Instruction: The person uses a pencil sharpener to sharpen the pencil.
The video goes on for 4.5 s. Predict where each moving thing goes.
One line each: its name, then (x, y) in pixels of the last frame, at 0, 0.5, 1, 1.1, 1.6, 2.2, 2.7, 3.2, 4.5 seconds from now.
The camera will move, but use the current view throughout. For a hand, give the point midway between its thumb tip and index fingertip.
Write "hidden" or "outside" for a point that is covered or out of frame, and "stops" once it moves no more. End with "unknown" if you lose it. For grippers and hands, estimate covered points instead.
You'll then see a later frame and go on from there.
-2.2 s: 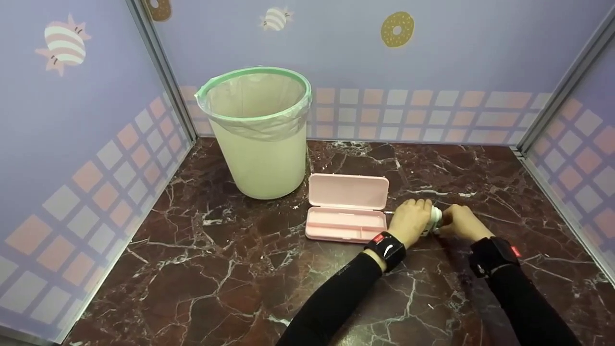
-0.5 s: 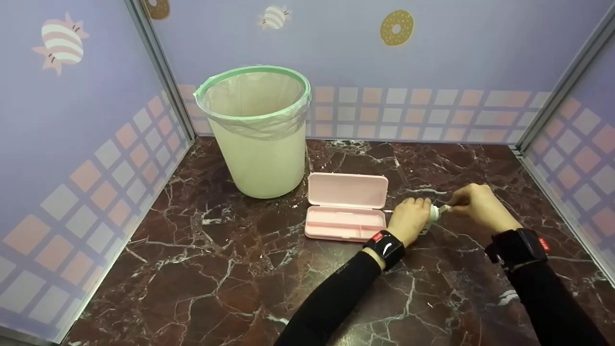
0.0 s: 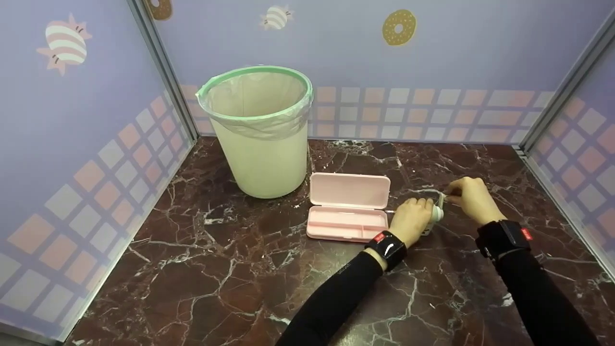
right hand: (441, 194) (435, 195) (435, 209) (435, 210) (435, 223) (442, 232) (448, 225) (448, 207) (433, 210)

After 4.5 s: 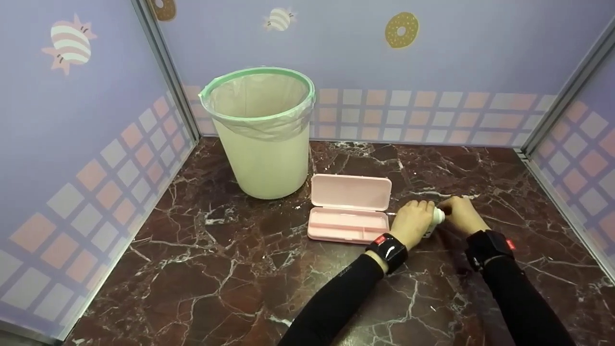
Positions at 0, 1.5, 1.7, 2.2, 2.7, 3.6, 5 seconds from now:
white hand-crank pencil sharpener: (432, 219) (425, 221) (423, 219) stops
short pencil: (392, 213) hidden (401, 214) (403, 214) (402, 214) (397, 215) (368, 208)
left hand: (424, 205) (409, 212) (396, 213) (395, 211) (397, 208) (388, 210) (357, 208)
right hand: (435, 212) (432, 220) (424, 210) (413, 211) stops

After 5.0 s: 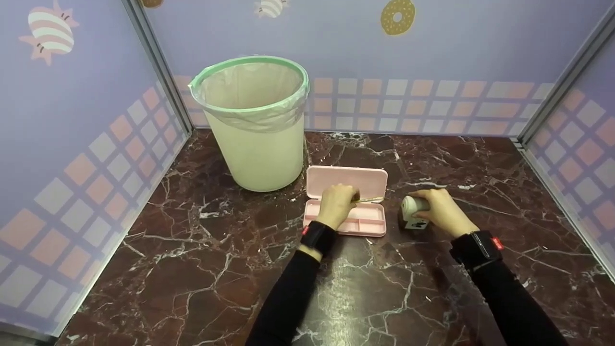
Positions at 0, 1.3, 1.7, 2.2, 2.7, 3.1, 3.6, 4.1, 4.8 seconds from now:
white hand-crank pencil sharpener: (414, 212) (414, 212) (418, 211) (418, 211) (418, 211) (418, 211) (418, 210) (414, 212) (407, 202)
short pencil: (363, 201) (337, 213) (337, 212) (315, 215) stops
pink pencil case: (346, 201) (346, 201) (346, 201) (346, 202) (340, 204) (326, 206) stops
left hand: (353, 199) (328, 204) (324, 203) (313, 215) (307, 221) (296, 222) (321, 211) (363, 212) (390, 204)
right hand: (409, 201) (406, 202) (386, 202) (373, 223) (368, 226) (356, 226) (388, 201) (410, 204) (405, 190)

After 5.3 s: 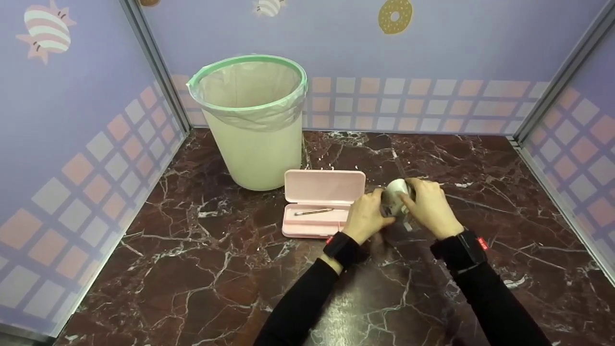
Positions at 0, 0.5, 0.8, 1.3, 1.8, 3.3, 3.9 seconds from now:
white hand-crank pencil sharpener: (398, 200) (397, 203) (396, 210) (393, 203) (391, 199) (381, 189) (373, 189)
clear shavings drawer: hidden hidden hidden hidden hidden (407, 197) (400, 158)
left hand: (384, 203) (384, 204) (383, 207) (388, 206) (381, 201) (371, 196) (365, 192)
right hand: (399, 184) (392, 198) (396, 202) (393, 199) (389, 196) (406, 198) (404, 157)

